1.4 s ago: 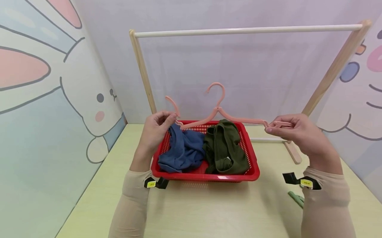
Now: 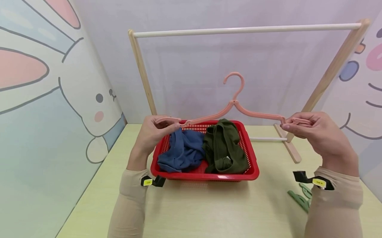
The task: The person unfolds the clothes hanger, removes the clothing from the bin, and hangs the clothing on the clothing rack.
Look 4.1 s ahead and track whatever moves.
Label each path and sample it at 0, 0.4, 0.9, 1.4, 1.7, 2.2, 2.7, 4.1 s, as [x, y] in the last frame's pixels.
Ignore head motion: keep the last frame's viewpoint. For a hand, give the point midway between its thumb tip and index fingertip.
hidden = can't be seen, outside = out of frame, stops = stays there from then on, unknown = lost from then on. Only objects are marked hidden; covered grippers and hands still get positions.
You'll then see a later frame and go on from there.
pink folding clothes hanger: [234, 102] [233, 102] [231, 103] [228, 102] [227, 102] [226, 102] [225, 104] [239, 119]
left hand: [178, 124] [180, 130] [182, 135] [183, 134] [183, 132] [183, 128] [182, 129] [191, 135]
right hand: [289, 129] [288, 129] [287, 128] [283, 127] [281, 128] [278, 128] [276, 122] [257, 119]

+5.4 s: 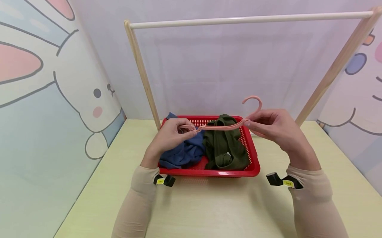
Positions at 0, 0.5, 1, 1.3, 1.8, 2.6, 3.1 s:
pink folding clothes hanger: [246, 120] [246, 120] [246, 120] [254, 118] [275, 107] [276, 105] [281, 104]
left hand: [196, 134] [196, 134] [196, 133] [194, 127] [193, 126] [203, 134] [213, 126]
right hand: [246, 124] [247, 123] [247, 123] [256, 121] [279, 110] [280, 107] [284, 106]

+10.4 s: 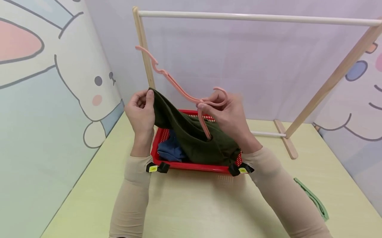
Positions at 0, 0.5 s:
pink folding clothes hanger: [199, 102] [202, 112]
right hand: [201, 104] [201, 115]

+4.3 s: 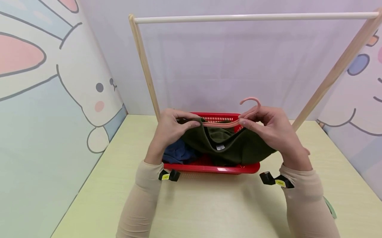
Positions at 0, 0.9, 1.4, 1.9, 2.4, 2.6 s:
pink folding clothes hanger: [241, 120] [226, 125] [222, 125] [217, 118] [207, 111] [206, 111]
dark green sleeveless top: [226, 148] [226, 148] [224, 147] [223, 143] [219, 141] [219, 141]
left hand: [201, 122] [213, 127] [216, 130] [208, 125] [198, 120] [198, 120]
right hand: [242, 122] [227, 128] [224, 129] [237, 126] [251, 127] [251, 127]

